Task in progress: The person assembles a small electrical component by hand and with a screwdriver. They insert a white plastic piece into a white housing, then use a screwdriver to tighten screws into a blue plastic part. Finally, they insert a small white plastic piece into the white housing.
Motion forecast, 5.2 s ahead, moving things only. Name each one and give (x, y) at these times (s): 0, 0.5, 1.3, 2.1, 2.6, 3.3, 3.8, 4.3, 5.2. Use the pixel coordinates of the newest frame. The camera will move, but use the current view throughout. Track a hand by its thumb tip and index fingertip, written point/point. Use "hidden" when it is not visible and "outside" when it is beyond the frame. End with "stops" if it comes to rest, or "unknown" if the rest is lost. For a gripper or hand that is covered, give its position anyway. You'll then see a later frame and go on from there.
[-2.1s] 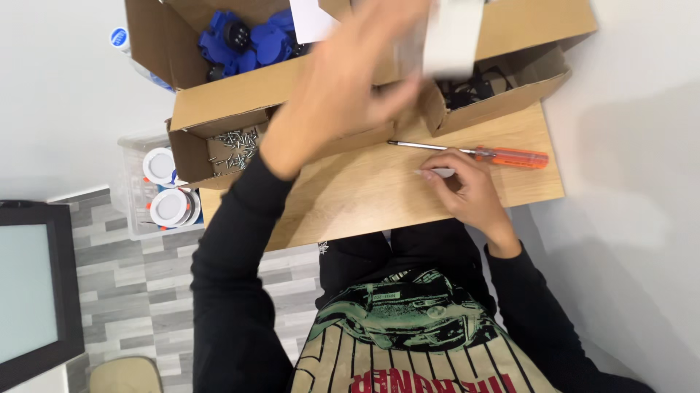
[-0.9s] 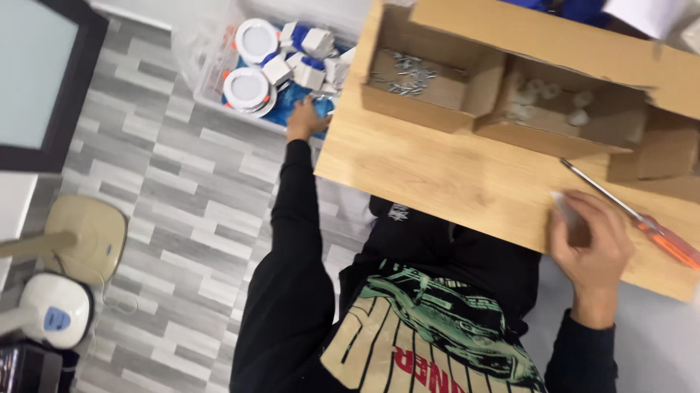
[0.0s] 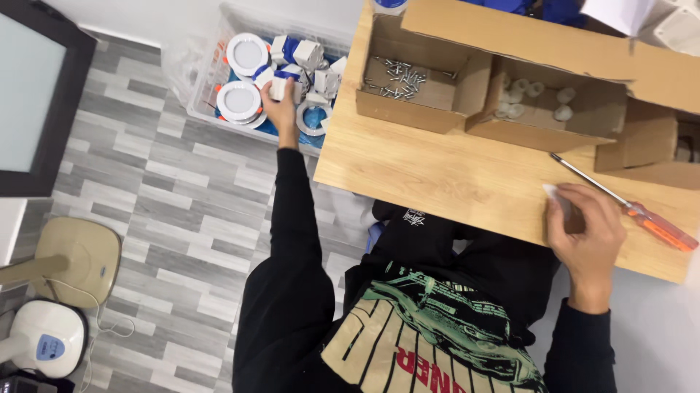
white and blue socket housing: (284, 84) (352, 148) (497, 193) (499, 192) (497, 194) (498, 192) (498, 196) (491, 191) (492, 189)
small white plastic gland nut: hidden hidden (503, 190) (508, 189) (507, 188) (509, 187) (520, 181) (533, 174) (529, 87)
left hand: (291, 78)/(272, 80) (370, 172)/(350, 136) (502, 196)/(521, 183) (515, 203)/(510, 183) (512, 198)/(526, 189) (518, 198)/(529, 187) (500, 196)/(526, 199) (536, 187)/(526, 180) (531, 89)/(538, 77)
right hand: (555, 196)/(556, 195) (549, 196)/(554, 192) (493, 212)/(519, 177) stops

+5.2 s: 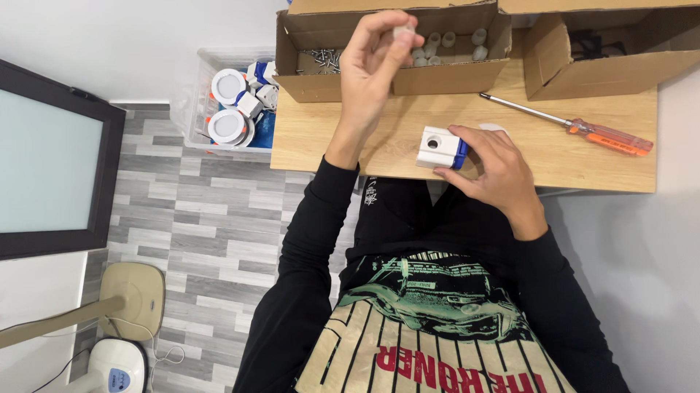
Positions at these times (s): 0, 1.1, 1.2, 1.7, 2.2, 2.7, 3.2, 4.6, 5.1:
orange-handled screwdriver: (574, 127) (571, 125) (572, 127) (588, 177) (560, 202) stops
left hand: (406, 36)/(407, 23) (467, 175)/(459, 139) (466, 179)/(461, 139) (463, 177)/(462, 138) (458, 168)/(460, 138) stops
right hand: (438, 168)/(454, 130) (588, 144)/(610, 118) (590, 146)/(604, 125) (631, 198)/(640, 192) (612, 216)/(617, 212) (609, 207)/(604, 205) (581, 221)/(600, 211) stops

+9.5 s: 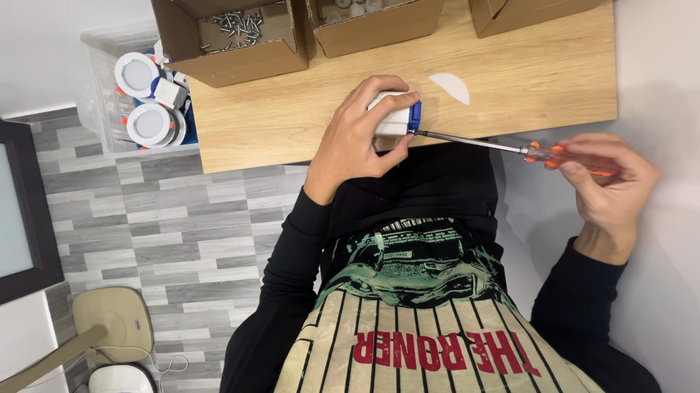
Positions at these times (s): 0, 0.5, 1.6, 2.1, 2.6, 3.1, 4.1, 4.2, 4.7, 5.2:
orange-handled screwdriver: (530, 152) (538, 151) (560, 150) (550, 141) (556, 138) (535, 135) (523, 134) stops
small metal screw: (411, 131) (413, 130) (235, 19) hidden hidden hidden hidden hidden hidden hidden
left hand: (408, 134)/(415, 99) (415, 133)/(418, 101) (255, 12)/(238, 32) (416, 145)/(402, 83) (416, 136)/(410, 99) stops
right hand: (561, 161)/(569, 148) (562, 167)/(578, 164) (587, 168)/(603, 165) (610, 151)/(614, 140) (621, 143)/(617, 140) (598, 140)/(596, 135) (584, 129)/(567, 129) (571, 131)/(564, 134) (544, 158)/(562, 139) (554, 148)/(564, 137)

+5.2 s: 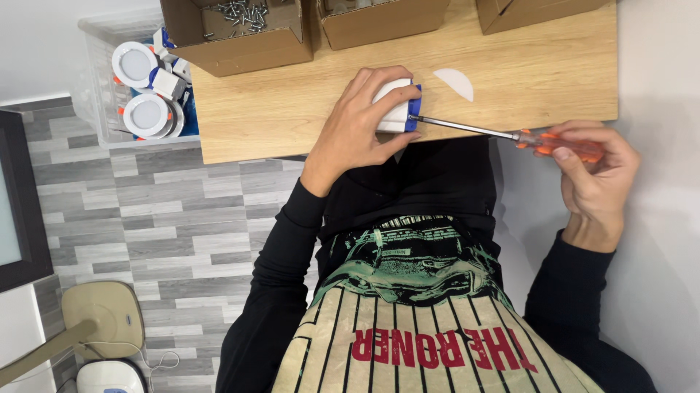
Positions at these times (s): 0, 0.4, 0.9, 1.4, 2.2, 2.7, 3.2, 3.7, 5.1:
left hand: (419, 132)/(417, 94) (420, 131)/(418, 94) (420, 131)/(418, 94) (420, 131)/(418, 94) (412, 123)/(418, 95) stops
right hand: (554, 148)/(565, 138) (557, 136)/(548, 138) (560, 145)/(556, 131) (560, 145)/(566, 135) (568, 137)/(556, 130) (559, 149)/(568, 134) (558, 147)/(569, 139) (561, 138)/(560, 135) (554, 151)/(568, 144)

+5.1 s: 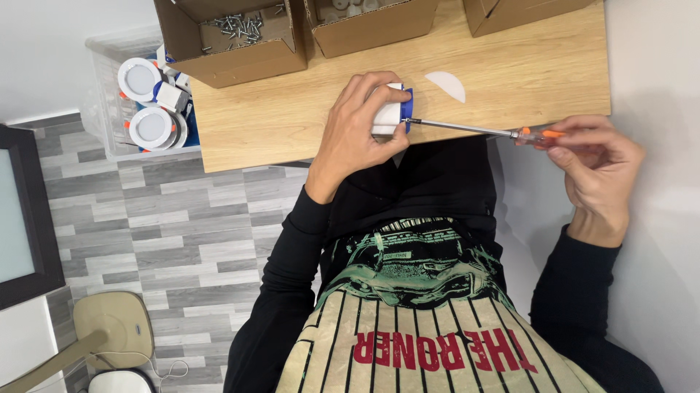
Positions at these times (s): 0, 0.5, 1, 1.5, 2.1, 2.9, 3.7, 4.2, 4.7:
orange-handled screwdriver: (522, 135) (530, 135) (540, 127) (551, 119) (545, 131) (518, 132) (514, 133) stops
small metal screw: (405, 120) (408, 114) (318, 53) hidden hidden hidden hidden hidden hidden
left hand: (402, 124)/(404, 101) (410, 116)/(408, 98) (312, 60)/(315, 58) (330, 66)/(310, 66) (416, 124)/(399, 85) (413, 130)/(404, 103) (412, 126)/(410, 104) stops
right hand: (550, 150)/(563, 142) (552, 152)/(568, 157) (568, 147)/(582, 145) (593, 139)/(594, 130) (615, 137)/(596, 129) (583, 138)/(573, 130) (546, 150)/(562, 140) (547, 138)/(547, 125) (557, 137)/(543, 127)

